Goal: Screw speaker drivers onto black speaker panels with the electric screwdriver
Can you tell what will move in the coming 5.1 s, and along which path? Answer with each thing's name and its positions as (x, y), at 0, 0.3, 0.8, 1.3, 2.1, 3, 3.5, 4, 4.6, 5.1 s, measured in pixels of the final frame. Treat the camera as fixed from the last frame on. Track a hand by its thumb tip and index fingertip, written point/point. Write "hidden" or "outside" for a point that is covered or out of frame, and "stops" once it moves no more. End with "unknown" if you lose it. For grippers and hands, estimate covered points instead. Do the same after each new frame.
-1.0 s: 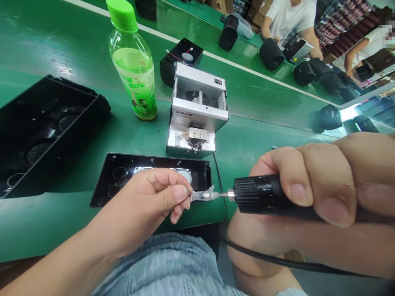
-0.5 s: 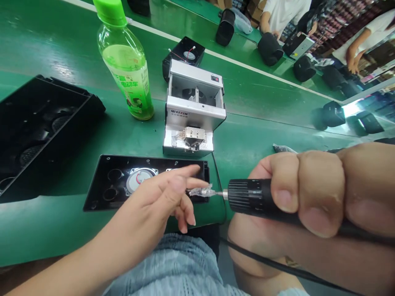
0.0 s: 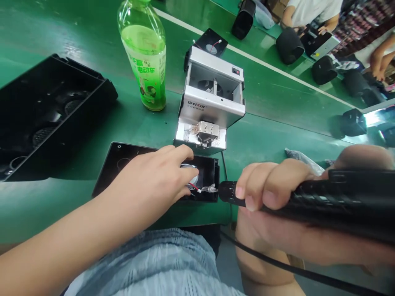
black electric screwdriver: (321, 200) (293, 198) (270, 196) (254, 251) hidden hidden hidden (166, 126) (198, 122) hidden
left hand: (183, 183)/(192, 177) (184, 184)/(185, 178) (188, 184)/(186, 178) (185, 190)/(188, 179) (178, 197)/(178, 202) (178, 211)/(181, 204) (178, 210)/(182, 202) (176, 209)/(183, 199) (175, 206)/(180, 203) (150, 197)/(169, 194)

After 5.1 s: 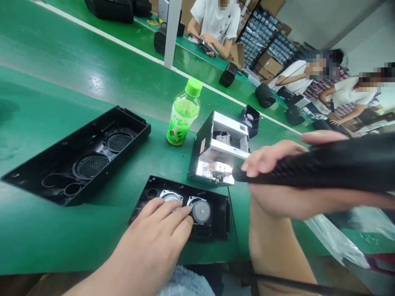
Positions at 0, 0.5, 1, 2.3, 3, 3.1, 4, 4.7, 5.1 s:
black electric screwdriver: (280, 168) (310, 151) (319, 135) hidden (282, 278) (270, 269) outside (329, 244) (322, 151)
left hand: (178, 226)/(192, 224) (180, 221)/(193, 221) (181, 223)/(191, 223) (182, 219)/(191, 221) (177, 208)/(178, 215) (178, 208)/(176, 217) (176, 209)/(178, 218) (162, 209)/(180, 211) (164, 205)/(180, 207)

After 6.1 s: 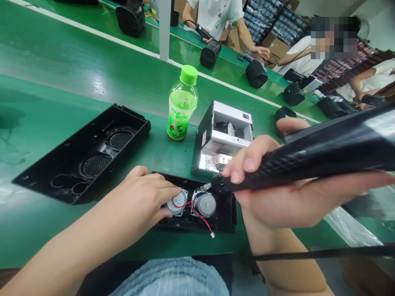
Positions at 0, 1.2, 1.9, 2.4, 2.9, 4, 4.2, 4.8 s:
black electric screwdriver: (309, 155) (263, 151) (263, 160) (274, 157) hidden (295, 167) (265, 165) (257, 164)
left hand: (171, 207)/(181, 198) (175, 200)/(181, 194) (171, 204)/(180, 195) (169, 207)/(178, 198) (192, 204)/(192, 206) (175, 208)/(179, 193) stops

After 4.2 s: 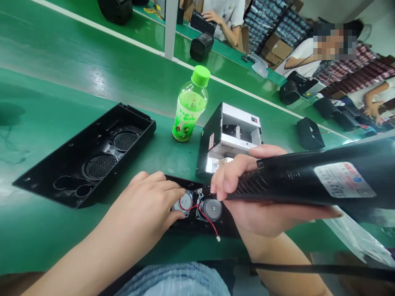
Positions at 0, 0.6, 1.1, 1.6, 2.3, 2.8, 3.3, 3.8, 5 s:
black electric screwdriver: (296, 179) (287, 177) (252, 171) hidden outside hidden hidden hidden (260, 281)
left hand: (182, 212)/(185, 199) (183, 212)/(185, 199) (182, 209)/(182, 200) (181, 207)/(185, 197) (182, 208)/(186, 194) (212, 214)/(216, 221) (215, 230)/(220, 244) (207, 263)/(204, 195) (181, 212)/(181, 213)
right hand: (382, 211)/(258, 154) (342, 211)/(238, 160) (270, 203)/(215, 162) unknown

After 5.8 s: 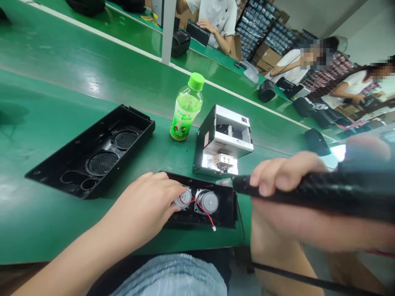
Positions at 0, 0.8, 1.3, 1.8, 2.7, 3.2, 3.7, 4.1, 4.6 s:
black electric screwdriver: (324, 192) (305, 144) (243, 157) (241, 160) (241, 162) (240, 153) (317, 133) (303, 127) (242, 197)
black speaker panel with two drivers: (194, 201) (211, 205) (206, 205) (207, 205) (207, 205) (207, 206) (210, 204) (211, 204) (203, 208)
left hand: (178, 204)/(186, 197) (193, 226)/(181, 171) (194, 228)/(183, 171) (197, 230)/(186, 170) (198, 231)/(187, 170) (196, 228)/(186, 170) (191, 221)/(181, 170) (192, 224)/(182, 170) (195, 232)/(187, 170)

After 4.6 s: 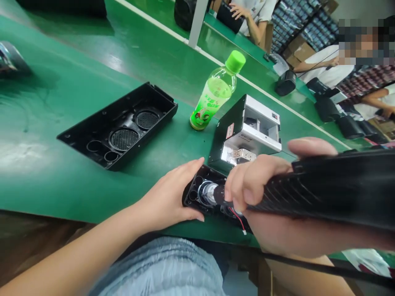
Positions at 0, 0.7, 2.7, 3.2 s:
black electric screwdriver: (312, 191) (264, 184) hidden (361, 177)
black speaker panel with two drivers: (217, 199) (215, 197) hidden (194, 50)

